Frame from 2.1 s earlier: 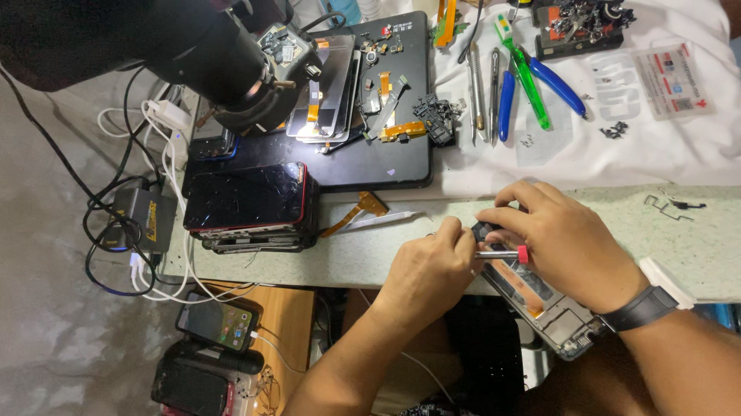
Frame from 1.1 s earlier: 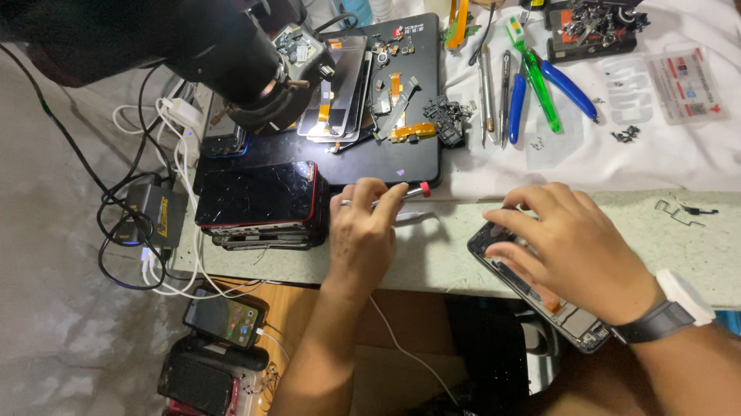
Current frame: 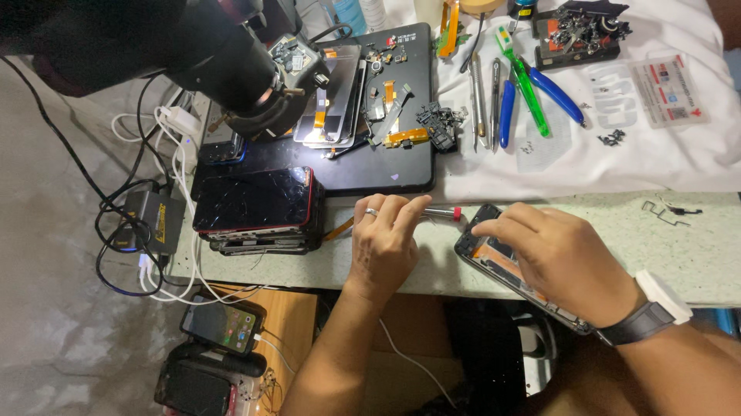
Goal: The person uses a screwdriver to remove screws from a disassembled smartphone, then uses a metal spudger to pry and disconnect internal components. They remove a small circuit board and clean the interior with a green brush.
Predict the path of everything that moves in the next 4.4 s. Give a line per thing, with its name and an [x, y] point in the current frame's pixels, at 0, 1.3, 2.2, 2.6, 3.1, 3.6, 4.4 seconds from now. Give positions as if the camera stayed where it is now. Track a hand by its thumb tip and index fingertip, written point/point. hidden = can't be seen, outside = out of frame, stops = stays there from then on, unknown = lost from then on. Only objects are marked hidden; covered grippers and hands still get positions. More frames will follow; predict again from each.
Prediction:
disassembled smartphone with orange flex cable: [515, 273] [534, 280] [528, 270] stops
double-ended metal spudger: [472, 109] hidden [429, 245] [405, 262] [410, 244] [433, 264] [427, 270]
left hand: [410, 212]/[424, 197] [477, 69]/[476, 64] [424, 224]/[440, 207] [430, 248]/[438, 221] [435, 239]/[445, 226] [456, 257]/[459, 242] [451, 263]/[457, 245]
right hand: [493, 255]/[483, 230] [501, 242]/[517, 233] [518, 231]/[519, 212] [512, 236]/[509, 212] [505, 241]/[506, 214] stops

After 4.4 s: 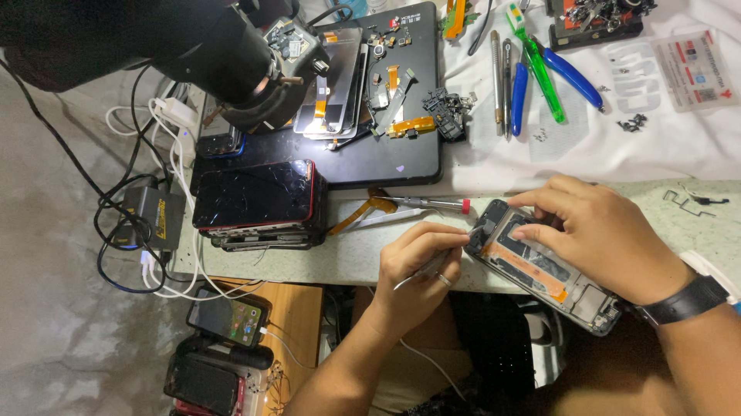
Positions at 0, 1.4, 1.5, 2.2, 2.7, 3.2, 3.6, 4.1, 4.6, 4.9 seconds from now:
disassembled smartphone with orange flex cable: [543, 268] [525, 248] [527, 248] [516, 241] stops
double-ended metal spudger: [433, 265] [431, 255] [435, 237] [428, 241] [468, 304] [463, 307] [457, 296] [459, 288] [485, 292] [483, 292]
left hand: [459, 258]/[465, 239] [416, 242]/[420, 229] [414, 244]/[419, 234] [456, 242]/[439, 232] [480, 276]/[483, 262] [482, 269]/[483, 262] [474, 272]/[479, 258] [476, 265]/[480, 255] [498, 280]/[489, 285] [498, 289]/[484, 289]
right hand: [514, 234]/[515, 205] [518, 276]/[509, 197] [522, 275]/[510, 198] [501, 267]/[514, 189] [497, 265]/[518, 188] [500, 267]/[520, 188] [499, 269]/[519, 190] [499, 268]/[521, 191] [501, 269]/[519, 189] [497, 260]/[518, 188]

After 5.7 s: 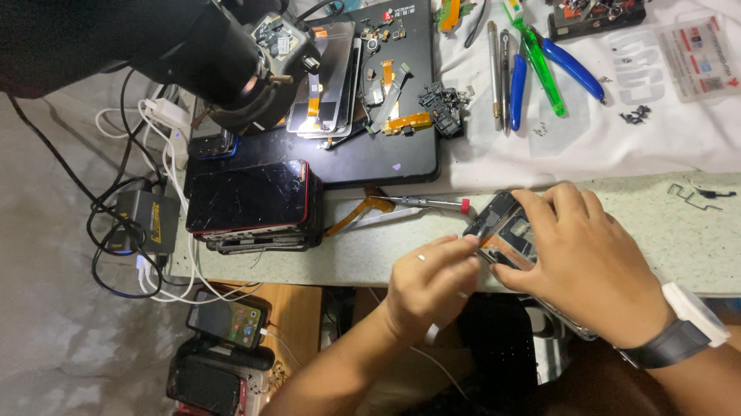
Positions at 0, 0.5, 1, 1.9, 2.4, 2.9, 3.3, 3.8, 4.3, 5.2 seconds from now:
red-capped precision screwdriver: [430, 203] [430, 203] [430, 203] [430, 203] [430, 203] [430, 203] [430, 203] hidden hidden [455, 212]
disassembled smartphone with orange flex cable: [515, 240] [524, 248] [528, 246] [524, 245] [522, 248] [521, 248] [525, 247] [530, 237] [551, 247] [531, 238]
double-ended metal spudger: [449, 300] [415, 253] [412, 249] [453, 307] [478, 302] [474, 303] [479, 302] [464, 199] [519, 181] [493, 182]
left hand: [478, 263]/[475, 259] [452, 236]/[447, 226] [449, 238]/[440, 235] [477, 284]/[478, 273] [489, 296]/[479, 298] [489, 289]/[481, 287] [490, 299]/[481, 293] [449, 230]/[466, 202] [488, 187]/[484, 189] [442, 224]/[452, 204]
right hand: [499, 269]/[522, 188] [508, 277]/[525, 191] [510, 270]/[526, 190] [510, 273]/[522, 192] [496, 270]/[531, 195] [501, 270]/[528, 198] [505, 269]/[533, 195] [524, 267]/[518, 193] [563, 203]/[568, 191] [502, 277]/[490, 206]

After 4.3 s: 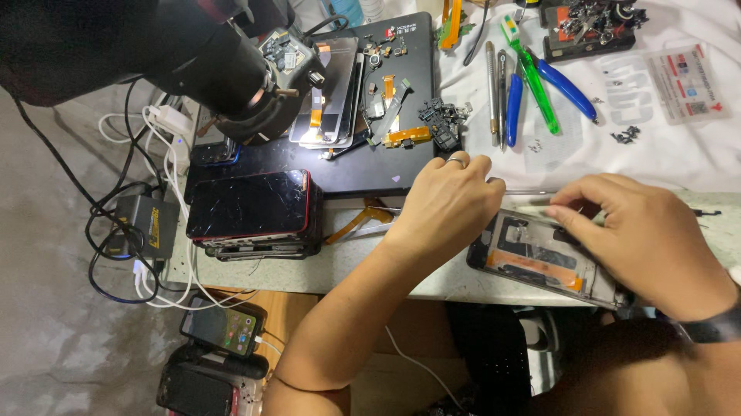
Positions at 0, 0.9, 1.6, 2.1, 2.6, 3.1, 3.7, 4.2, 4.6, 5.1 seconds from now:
red-capped precision screwdriver: hidden [452, 222] [476, 230] [477, 232] [495, 241] [495, 219] [502, 220] [510, 222] [500, 225] [495, 229]
disassembled smartphone with orange flex cable: [544, 257] [525, 248] [521, 249] [523, 250] [527, 252] [525, 251] [559, 247] stops
left hand: [484, 198]/[480, 200] [439, 233]/[449, 214] [468, 235]/[455, 222] [468, 241]/[468, 226] [481, 258]/[506, 237] [495, 242]/[506, 209] [480, 248]/[520, 215] [502, 239]/[529, 215] [494, 247]/[515, 222] [508, 250]/[513, 223]
right hand: [556, 214]/[560, 203] [497, 285]/[486, 217] [501, 276]/[489, 220] [500, 274]/[494, 221] [502, 273]/[493, 221] [497, 271]/[503, 220] [500, 255]/[504, 236] [501, 249]/[509, 236] [500, 252]/[503, 240] [504, 250]/[503, 237]

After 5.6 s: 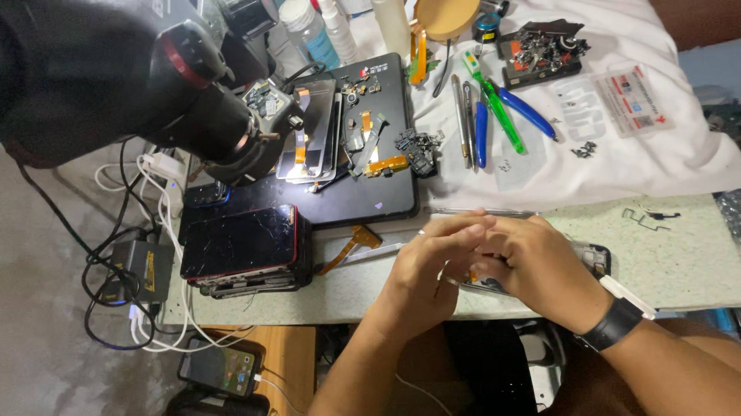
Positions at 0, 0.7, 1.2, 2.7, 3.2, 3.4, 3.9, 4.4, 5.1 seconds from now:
red-capped precision screwdriver: [475, 237] hidden hidden [464, 246] [458, 252] [456, 251] [458, 249] stops
left hand: [462, 262]/[472, 229] [468, 260]/[468, 236] [482, 261]/[472, 241] [479, 256]/[460, 227] [480, 259]/[449, 239] [479, 260]/[444, 240] [476, 252]/[448, 231] [476, 254]/[448, 235] [475, 257]/[456, 231]

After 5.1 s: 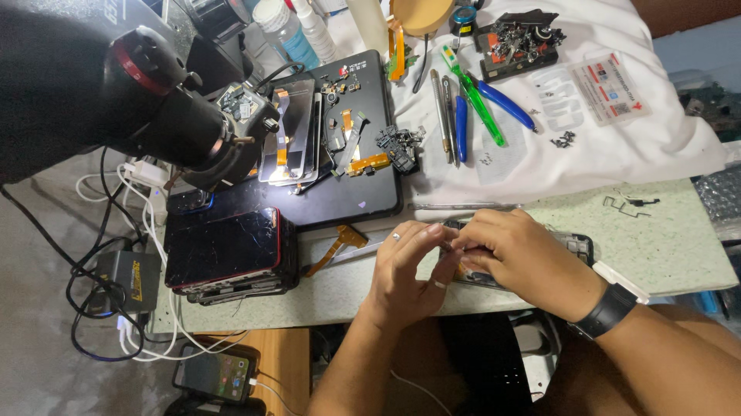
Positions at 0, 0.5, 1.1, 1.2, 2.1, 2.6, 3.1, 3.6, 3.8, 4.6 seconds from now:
red-capped precision screwdriver: [443, 244] [427, 241] [409, 249] [411, 248] [371, 231] [386, 229] [397, 227] [396, 249] stops
disassembled smartphone with orange flex cable: [512, 255] [513, 255] [512, 255] [510, 258] [510, 258] [510, 258] [510, 258] [510, 258] [510, 258] [497, 257]
double-ended metal spudger: [467, 207] [467, 207] [467, 207] [467, 207] [453, 202] [467, 204] [469, 203] [483, 185] [468, 227] [356, 245]
left hand: [459, 252]/[437, 227] [452, 249]/[413, 225] [439, 255]/[385, 242] [442, 253]/[386, 240] [397, 233]/[351, 226] [367, 237]/[379, 216] [378, 245]/[388, 218] [396, 237]/[403, 217] [429, 236]/[419, 207] [381, 241]/[348, 238]
right hand: [461, 264]/[460, 246] [459, 267]/[457, 252] [461, 251]/[462, 240] [488, 194]/[490, 186] [491, 207]/[497, 199] [523, 206]/[523, 197] [524, 203]/[524, 200] [561, 190]/[555, 185] [529, 248]/[518, 240] [467, 301]/[447, 236]

